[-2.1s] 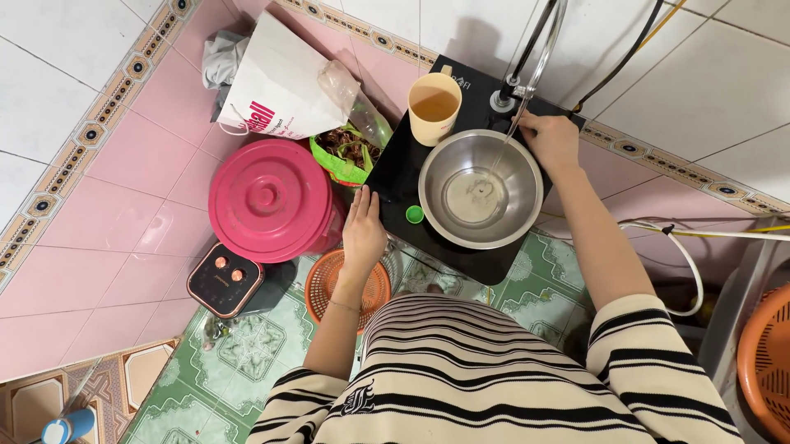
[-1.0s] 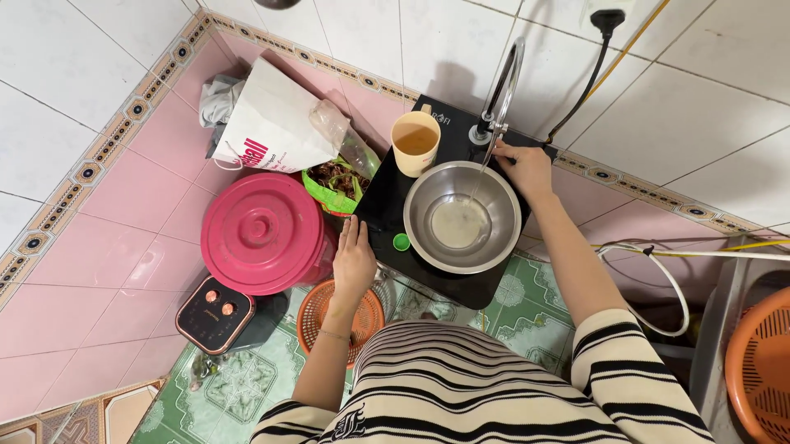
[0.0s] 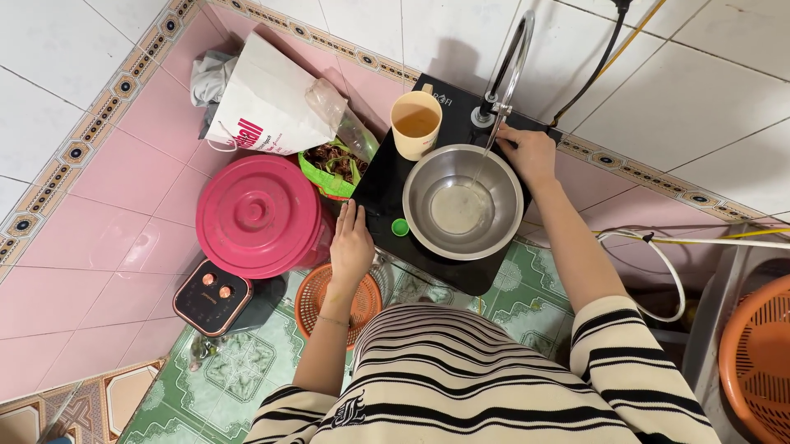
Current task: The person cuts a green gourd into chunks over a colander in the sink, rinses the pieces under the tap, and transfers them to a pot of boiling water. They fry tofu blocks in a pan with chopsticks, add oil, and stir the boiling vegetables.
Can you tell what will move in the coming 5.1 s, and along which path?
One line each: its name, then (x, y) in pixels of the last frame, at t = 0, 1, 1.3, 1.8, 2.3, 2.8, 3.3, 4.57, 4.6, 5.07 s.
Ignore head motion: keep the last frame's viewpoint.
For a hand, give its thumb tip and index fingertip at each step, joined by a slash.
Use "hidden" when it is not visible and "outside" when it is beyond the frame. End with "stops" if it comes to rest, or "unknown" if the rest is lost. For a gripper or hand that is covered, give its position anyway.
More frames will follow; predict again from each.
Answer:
stainless steel bowl: (463, 202) (463, 202) (463, 202) (463, 202) (482, 210) (597, 425) outside hidden hidden hidden
left hand: (362, 228)/(359, 206) (363, 225)/(360, 207) (364, 226)/(361, 207) (369, 227)/(365, 208) (376, 245)/(370, 224) (520, 380)/(524, 364) outside unknown
right hand: (500, 139)/(498, 133) (507, 139)/(501, 133) (514, 112)/(514, 106) (522, 146)/(535, 143) (511, 238)/(501, 244) outside outside outside outside outside

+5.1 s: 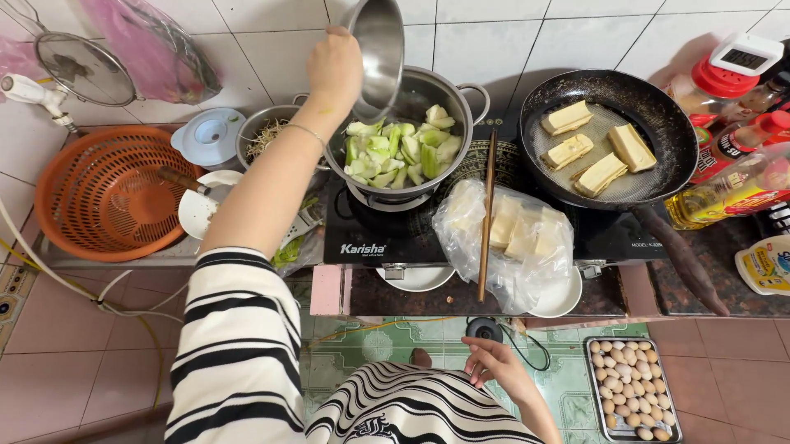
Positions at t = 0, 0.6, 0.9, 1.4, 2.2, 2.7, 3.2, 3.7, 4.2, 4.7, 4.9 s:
stainless steel bowl: (377, 58) (315, 127) (106, 351) outside outside hidden hidden hidden hidden hidden hidden
pair of long wooden chopsticks: (486, 218) (486, 218) (501, 192) (483, 208) (443, 244) (369, 275) (400, 217) (398, 206) (420, 208) (376, 146) (377, 162)
left hand: (342, 46)/(333, 34) (285, 141)/(288, 152) (112, 398)/(132, 397) outside outside (333, 369)/(334, 351) (431, 227)/(429, 220) (449, 199)/(447, 198) (508, 192)/(496, 196) (438, 136)/(434, 137) (451, 158)/(447, 155)
right hand: (474, 346)/(462, 340) (494, 294)/(463, 302) (493, 269)/(482, 280) (449, 277)/(443, 290) (356, 439)/outside outside (489, 377)/(490, 374) (572, 334)/(570, 335) (572, 331)/(570, 332) (575, 334)/(574, 333) (577, 336)/(575, 336)

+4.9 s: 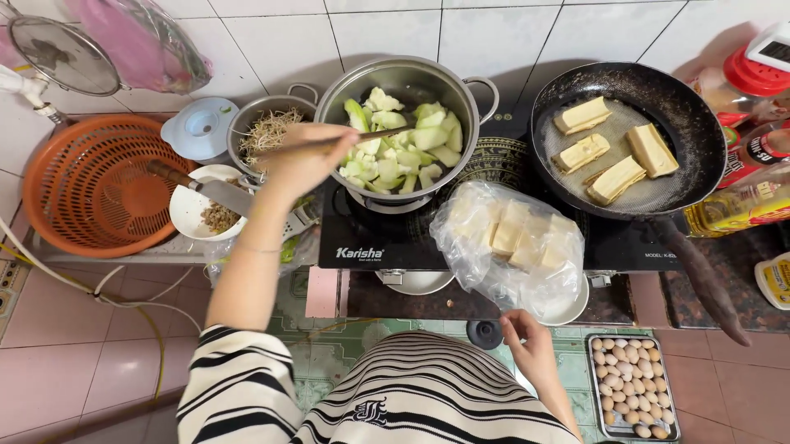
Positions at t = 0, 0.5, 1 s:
pair of long wooden chopsticks: (331, 143) (299, 141) (291, 202)
left hand: (355, 136)/(355, 133) (331, 137)/(331, 139) (317, 173)/(317, 176)

